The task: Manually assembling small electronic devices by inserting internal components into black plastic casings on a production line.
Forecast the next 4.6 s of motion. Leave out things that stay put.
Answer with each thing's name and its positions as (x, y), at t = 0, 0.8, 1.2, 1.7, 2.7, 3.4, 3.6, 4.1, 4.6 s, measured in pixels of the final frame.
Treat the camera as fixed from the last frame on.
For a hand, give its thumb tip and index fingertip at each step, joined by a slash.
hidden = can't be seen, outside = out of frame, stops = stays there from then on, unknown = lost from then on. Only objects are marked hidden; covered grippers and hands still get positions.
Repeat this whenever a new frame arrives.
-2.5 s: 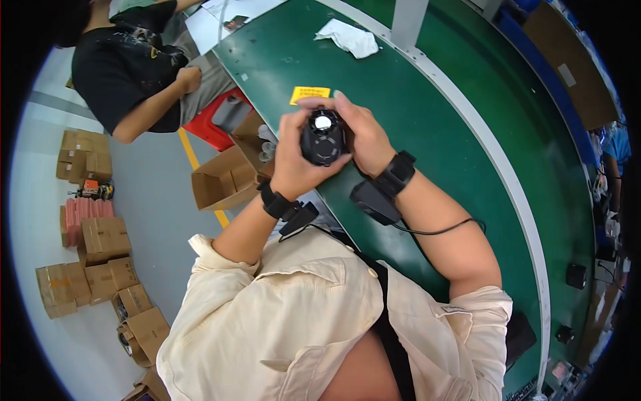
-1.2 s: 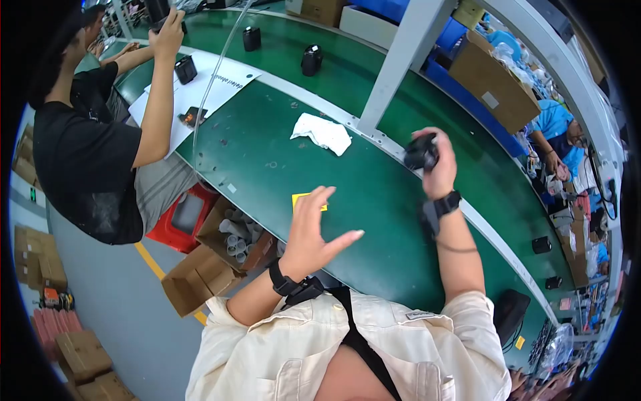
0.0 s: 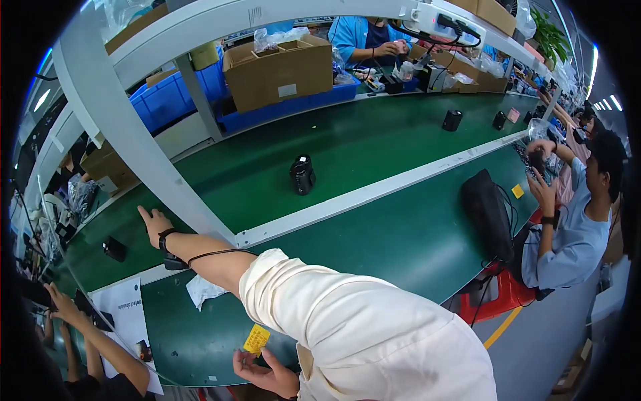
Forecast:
black plastic device: hidden (333, 323) (320, 310) (295, 326) (290, 330) (289, 332) (287, 331) (291, 327) (292, 327)
left hand: (258, 348)/(235, 347) (329, 329)/(267, 302) (332, 314)/(290, 298) (340, 316)/(299, 302) (336, 311)/(293, 305) (334, 310)/(291, 306) (333, 309)/(291, 306) (336, 318)/(292, 310) (336, 318)/(293, 316)
right hand: (154, 233)/(143, 201) (343, 330)/(280, 330) (339, 288)/(317, 282) (324, 303)/(309, 302) (321, 300)/(320, 297) (309, 302)/(295, 304) (306, 304)/(289, 308) (308, 300)/(287, 306) (305, 303)/(288, 313)

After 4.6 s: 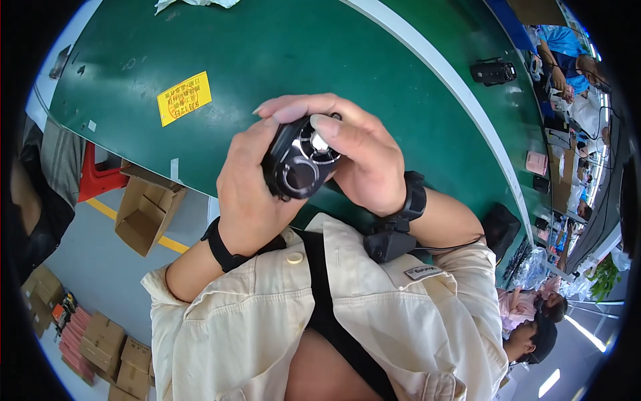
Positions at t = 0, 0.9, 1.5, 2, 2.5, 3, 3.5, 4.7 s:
black plastic device: (302, 157) (304, 160) (304, 163) (306, 160) (310, 160) (323, 166) (310, 176) (492, 6)
left hand: (317, 171)/(277, 117) (323, 182)/(285, 119) (321, 182)/(284, 117) (317, 182)/(280, 115) (321, 182)/(282, 121) (315, 181)/(266, 120) (318, 165)/(260, 100) (238, 135)/(164, 109)
right hand: (324, 118)/(277, 106) (327, 158)/(326, 131) (312, 133)/(298, 88) (307, 111)/(257, 110) (309, 132)/(264, 111) (292, 136)/(253, 113) (277, 172)/(267, 100) unknown

